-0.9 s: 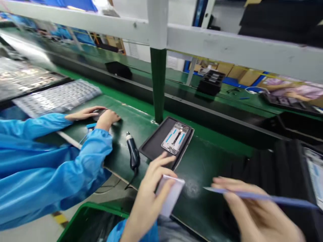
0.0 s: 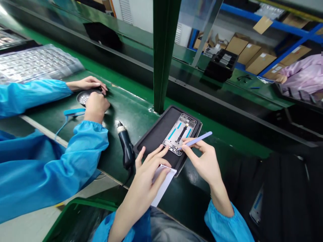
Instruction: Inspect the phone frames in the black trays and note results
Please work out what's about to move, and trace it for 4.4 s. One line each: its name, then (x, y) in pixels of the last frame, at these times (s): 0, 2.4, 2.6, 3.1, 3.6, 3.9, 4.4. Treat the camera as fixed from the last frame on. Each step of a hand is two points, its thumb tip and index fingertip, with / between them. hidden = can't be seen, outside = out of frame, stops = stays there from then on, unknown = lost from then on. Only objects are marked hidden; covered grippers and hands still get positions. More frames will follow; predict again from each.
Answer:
blue tweezers: (198, 139) hidden hidden hidden outside outside (256, 219)
white sticker sheet with red backing: (163, 184) outside hidden outside outside (190, 230) (183, 215)
black tray with phone frame: (169, 140) (256, 163) (304, 186) outside stops

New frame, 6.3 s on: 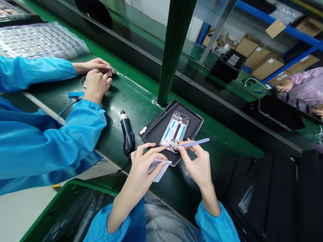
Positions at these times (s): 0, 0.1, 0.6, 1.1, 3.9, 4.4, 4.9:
blue tweezers: (194, 143) (195, 143) (194, 147) (195, 148) hidden outside hidden
white sticker sheet with red backing: (160, 169) (161, 170) (161, 170) (160, 171) outside outside outside
left hand: (162, 158)/(166, 162) (162, 158)/(166, 162) (161, 159)/(166, 162) (161, 159)/(167, 163) outside outside outside
right hand: (179, 146)/(177, 148) (179, 145)/(177, 147) (179, 148)/(176, 149) (180, 148)/(177, 148) outside outside outside

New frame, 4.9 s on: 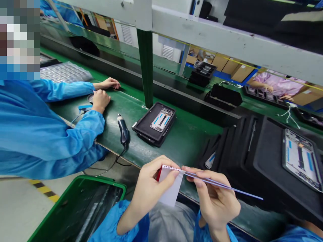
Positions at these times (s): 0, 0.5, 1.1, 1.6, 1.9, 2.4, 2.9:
blue tweezers: (222, 185) (217, 179) (190, 151) (171, 122) stops
white sticker sheet with red backing: (170, 186) (167, 181) (153, 163) (150, 141) stops
left hand: (176, 168)/(178, 173) (174, 164)/(175, 169) (158, 151)/(159, 156) (151, 136)/(153, 138) stops
right hand: (192, 176)/(195, 173) (188, 172)/(190, 170) (174, 150)/(174, 151) (161, 122)/(162, 125) (160, 122)/(161, 126) (161, 124)/(161, 126) (161, 125)/(161, 126)

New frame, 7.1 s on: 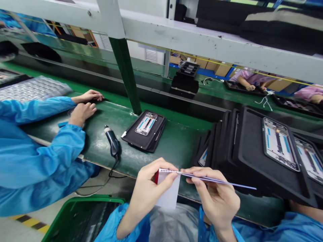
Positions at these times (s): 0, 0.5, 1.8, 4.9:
blue tweezers: (218, 181) (174, 139) (152, 123) (261, 215)
white sticker sheet with red backing: (168, 189) (140, 166) (138, 150) (170, 192)
left hand: (174, 170)/(177, 174) (143, 152)/(146, 154) (139, 141)/(142, 143) (176, 170)/(174, 173)
right hand: (190, 175)/(192, 175) (162, 137)/(163, 141) (143, 126)/(145, 128) (218, 191)/(223, 190)

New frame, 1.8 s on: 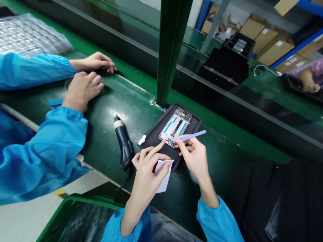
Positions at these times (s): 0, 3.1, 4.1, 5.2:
blue tweezers: (191, 136) hidden hidden (203, 144)
white sticker sheet with red backing: (163, 175) hidden hidden (170, 171)

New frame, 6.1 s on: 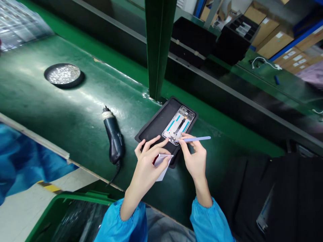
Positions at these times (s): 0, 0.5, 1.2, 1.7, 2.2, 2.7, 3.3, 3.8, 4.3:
blue tweezers: (195, 139) (208, 147) (223, 164) (241, 220) (243, 221) outside outside outside outside
white sticker sheet with red backing: (163, 166) (152, 163) (162, 184) (179, 202) (173, 221) (176, 232) outside outside outside
black tray with phone frame: (167, 128) (167, 128) (184, 140) (210, 164) stops
left hand: (165, 153)/(169, 157) (156, 147)/(158, 149) (169, 166)/(166, 166) (187, 187)/(187, 188) (180, 192)/(181, 199) (183, 196)/(183, 207) (187, 213)/(190, 233) (186, 218)/(192, 238) (189, 225)/outside
right hand: (180, 140)/(179, 139) (192, 141)/(191, 141) (211, 158)/(204, 155) (215, 201)/(213, 198) (214, 210)/(211, 206) (206, 213)/(217, 219) (214, 238)/outside outside outside

